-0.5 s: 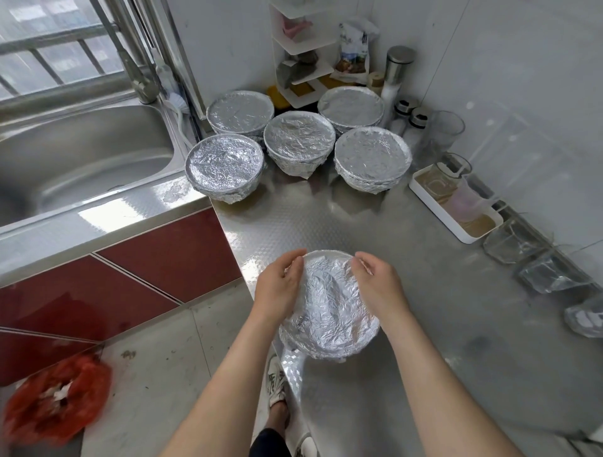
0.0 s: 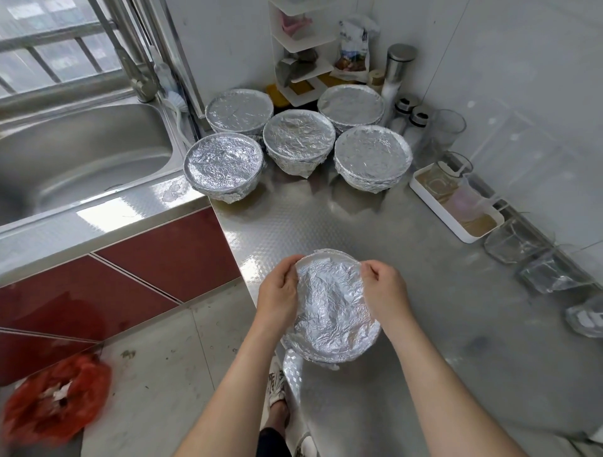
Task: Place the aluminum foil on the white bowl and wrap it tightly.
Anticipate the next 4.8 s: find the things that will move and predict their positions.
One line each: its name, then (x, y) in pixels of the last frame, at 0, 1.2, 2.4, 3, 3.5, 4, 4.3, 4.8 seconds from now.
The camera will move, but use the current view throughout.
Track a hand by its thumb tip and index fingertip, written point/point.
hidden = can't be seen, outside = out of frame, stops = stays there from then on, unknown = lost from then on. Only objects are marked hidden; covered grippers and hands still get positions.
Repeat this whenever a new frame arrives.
foil-covered white bowl: (330, 306) (337, 296) (339, 294) (328, 285) (328, 286) (318, 258) (308, 221) (300, 200)
left hand: (293, 266)/(306, 257) (294, 266)/(277, 243) (292, 268)/(301, 254) (287, 273)/(286, 264) (284, 275)/(286, 271) (269, 234)/(272, 231) (266, 210)/(269, 202) (261, 195)/(252, 193)
right hand: (363, 265)/(362, 282) (389, 302)/(387, 301) (352, 244)/(346, 242) (374, 258)/(361, 275) (373, 252)/(359, 252) (365, 226)/(362, 225) (348, 193)/(336, 195) (387, 174)/(384, 186)

